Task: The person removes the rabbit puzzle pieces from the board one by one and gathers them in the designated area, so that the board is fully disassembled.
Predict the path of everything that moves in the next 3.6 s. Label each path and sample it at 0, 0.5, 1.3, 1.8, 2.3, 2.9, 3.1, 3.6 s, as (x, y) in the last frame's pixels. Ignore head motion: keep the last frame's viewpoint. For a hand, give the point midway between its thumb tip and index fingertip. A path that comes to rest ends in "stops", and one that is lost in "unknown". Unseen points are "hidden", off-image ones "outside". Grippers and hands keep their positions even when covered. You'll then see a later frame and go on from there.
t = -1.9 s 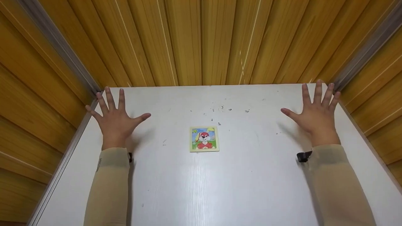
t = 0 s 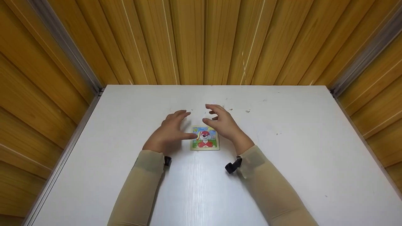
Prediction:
left hand: (197, 126) (199, 138) stops
right hand: (207, 114) (203, 130) (202, 134) stops

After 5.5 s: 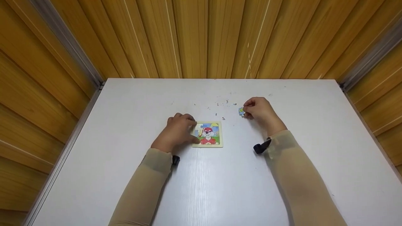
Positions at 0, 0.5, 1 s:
right hand: (247, 110) (249, 109) (240, 104)

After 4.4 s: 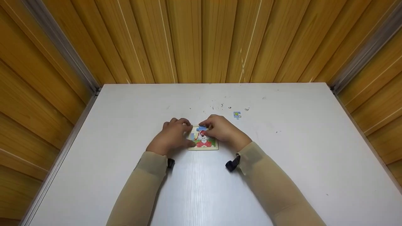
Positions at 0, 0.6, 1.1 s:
blue and red edge puzzle piece: (202, 129) (203, 128) (209, 121)
right hand: (205, 131) (206, 130) (213, 124)

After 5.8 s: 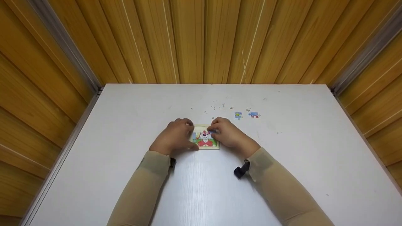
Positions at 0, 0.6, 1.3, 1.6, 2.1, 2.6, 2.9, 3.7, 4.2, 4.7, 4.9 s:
yellow and blue corner puzzle piece: (212, 129) (213, 130) (212, 129) (213, 129) (213, 128) (217, 118) (234, 112) (269, 112) stops
right hand: (212, 135) (212, 136) (212, 132) (212, 132) (212, 131) (220, 121) (236, 115) (271, 114) stops

